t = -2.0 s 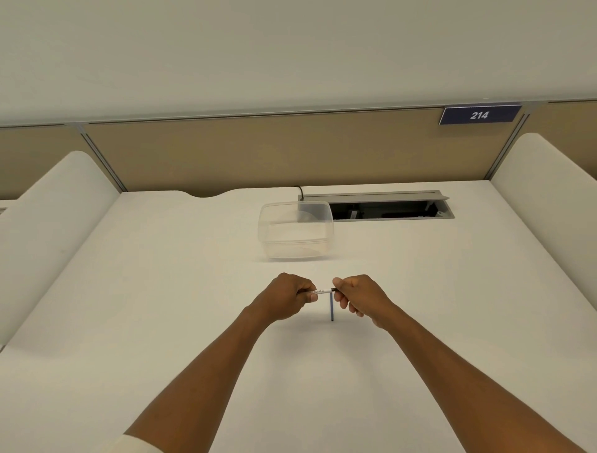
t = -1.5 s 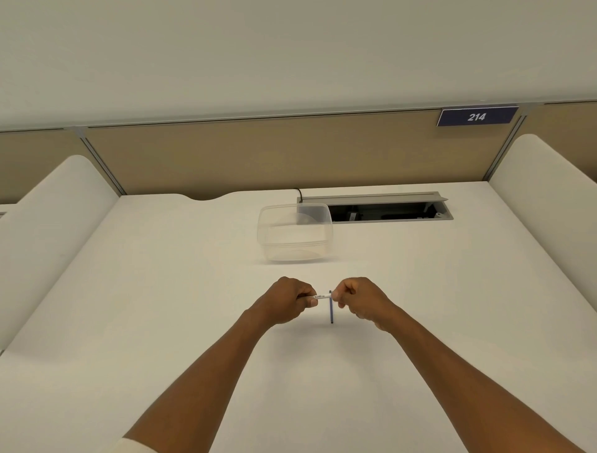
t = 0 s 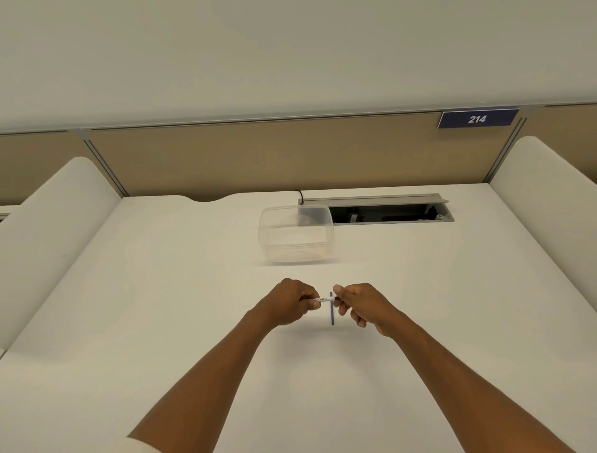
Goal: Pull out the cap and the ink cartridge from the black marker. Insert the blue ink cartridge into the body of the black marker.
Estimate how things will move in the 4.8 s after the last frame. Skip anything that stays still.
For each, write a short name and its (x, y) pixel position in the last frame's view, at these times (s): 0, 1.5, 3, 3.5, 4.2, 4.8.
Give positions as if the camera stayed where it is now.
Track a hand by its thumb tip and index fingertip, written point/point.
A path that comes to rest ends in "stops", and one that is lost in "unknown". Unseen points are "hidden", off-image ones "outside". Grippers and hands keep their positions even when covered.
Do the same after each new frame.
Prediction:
white marker body with black cap: (306, 300) (303, 303) (272, 296) (280, 297) (271, 302) (264, 308)
short black end cap: hidden hidden (380, 262) (364, 274) (322, 292) (313, 293)
left hand: (317, 303)/(314, 308) (314, 305)/(310, 310) (279, 297)/(279, 306) (284, 298)/(289, 303) (284, 305)/(291, 305) (277, 310)/(283, 309)
right hand: (335, 291)/(336, 308) (335, 299)/(335, 302) (388, 268)/(383, 265) (372, 283)/(368, 281) (324, 296)/(324, 292) (319, 297)/(320, 296)

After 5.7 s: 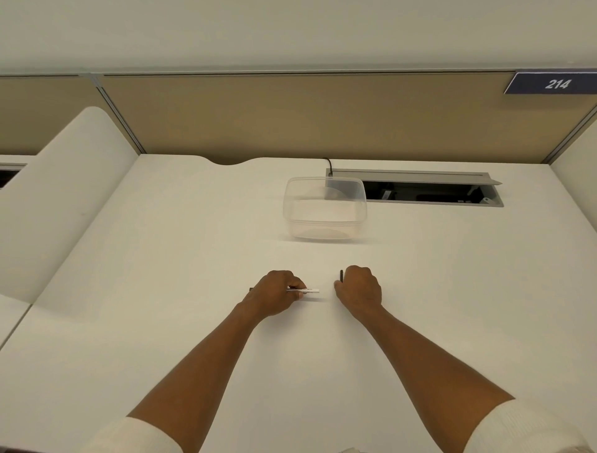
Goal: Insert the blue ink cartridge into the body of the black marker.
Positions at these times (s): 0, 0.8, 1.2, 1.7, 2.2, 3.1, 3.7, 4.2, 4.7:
white marker body with black cap: (285, 290) (299, 269) (312, 256) (327, 258) (327, 263) (329, 262) (329, 260) (336, 236) (334, 253)
left hand: (299, 293)/(305, 292) (312, 281)/(318, 274) (298, 276)/(294, 235) (302, 293)/(297, 264) (303, 293)/(297, 264) (306, 290)/(303, 269) (317, 291)/(318, 289) (316, 297)/(314, 298) (308, 301)/(307, 303)
right hand: (342, 281)/(348, 286) (318, 287)/(324, 286) (323, 280)/(331, 281) (324, 282)/(323, 279) (324, 282)/(319, 279) (324, 280)/(322, 277) (325, 283)/(324, 280) (328, 265)/(329, 263) (331, 289)/(336, 284)

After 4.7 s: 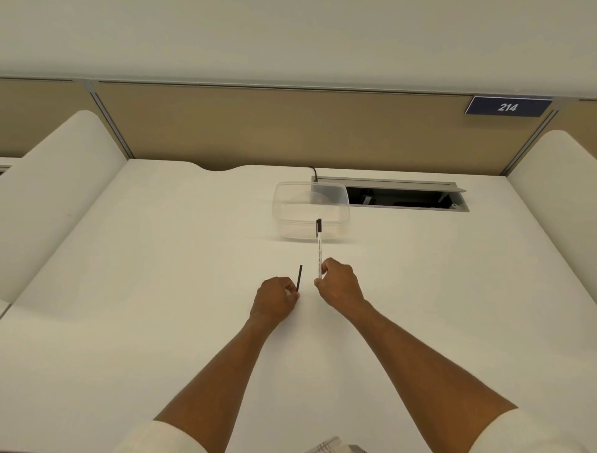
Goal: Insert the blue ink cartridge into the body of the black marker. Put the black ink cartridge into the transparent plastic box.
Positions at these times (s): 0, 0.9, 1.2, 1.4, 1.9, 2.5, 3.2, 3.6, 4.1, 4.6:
white marker body with black cap: (320, 250) (311, 284) stops
black ink cartridge: (299, 279) (296, 288) (296, 288) (297, 289) (305, 292) (308, 233) (307, 208) (307, 216) stops
left hand: (296, 294)/(295, 296) (290, 302)/(287, 304) (291, 303)/(287, 305) (291, 304)/(288, 306) (291, 301)/(293, 300) (294, 276)/(286, 251) (293, 271)/(281, 248) stops
right hand: (318, 282)/(322, 277) (315, 306)/(319, 295) (313, 306)/(318, 297) (313, 301)/(318, 292) (313, 287)/(308, 288) (322, 234)/(321, 231) (318, 205)/(315, 203) (322, 212)/(318, 211) (323, 217)/(322, 213) (322, 211)/(319, 211)

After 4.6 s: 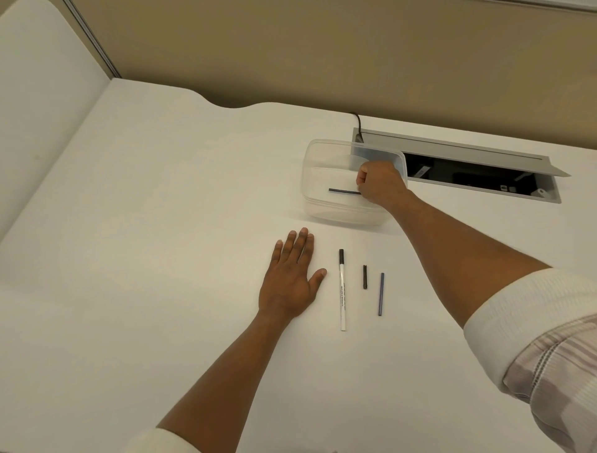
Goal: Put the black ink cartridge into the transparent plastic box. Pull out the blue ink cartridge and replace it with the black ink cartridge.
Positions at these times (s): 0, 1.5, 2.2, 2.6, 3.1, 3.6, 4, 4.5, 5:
white marker body with black cap: (342, 290) (342, 290) (336, 295) (320, 313) (318, 314) (319, 310) (319, 307) (321, 311) (322, 315)
blue ink cartridge: (381, 294) (381, 294) (381, 294) (384, 295) (388, 307) (379, 316) (378, 314) (385, 310) (381, 316)
left hand: (320, 267)/(308, 234) (314, 286)/(306, 254) (333, 310)/(344, 298) (325, 320)/(328, 318) (322, 319)/(324, 319) (316, 313)/(324, 314) (321, 308)/(325, 310) (326, 311)/(328, 314) (327, 315)/(331, 318)
right hand: (365, 184)/(361, 184) (410, 312)/(414, 285) (382, 305)/(393, 298) (387, 305)/(394, 304) (408, 327)/(403, 319) (401, 327)/(393, 324) (403, 323)/(393, 324) (408, 319)/(400, 320) (401, 322)/(392, 324)

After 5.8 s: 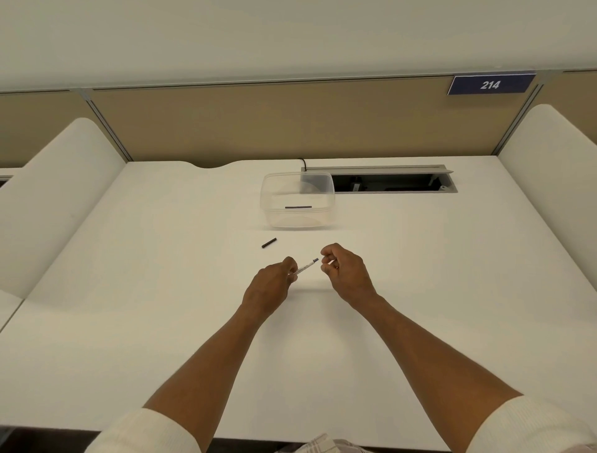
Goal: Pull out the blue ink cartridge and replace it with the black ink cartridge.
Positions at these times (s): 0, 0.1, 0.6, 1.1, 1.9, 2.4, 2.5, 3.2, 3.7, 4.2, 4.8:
white marker body with black cap: (290, 276) (287, 274) (277, 268) (251, 254) (246, 257) (252, 262) (255, 263) (278, 272) stops
short black end cap: (269, 243) (269, 243) (269, 243) (269, 243) (271, 241) (300, 237) (307, 243) (317, 259) (320, 260) (316, 263) (316, 265)
left hand: (292, 274)/(291, 272) (291, 271)/(289, 268) (280, 265)/(278, 263) (254, 252)/(253, 250) (247, 255)/(249, 253) (254, 260)/(254, 259) (257, 260)/(257, 259) (279, 270)/(280, 270) (285, 269)/(286, 269) (282, 270)/(282, 271) (282, 272)/(282, 272)
right hand: (326, 267)/(323, 258) (326, 263)/(324, 255) (322, 259)/(317, 256) (284, 240)/(279, 233) (282, 241)/(277, 240) (308, 244)/(296, 237) (315, 248)/(302, 242) (324, 260)/(321, 257) (327, 261)/(324, 259) (325, 264)/(322, 262) (326, 264)/(323, 266)

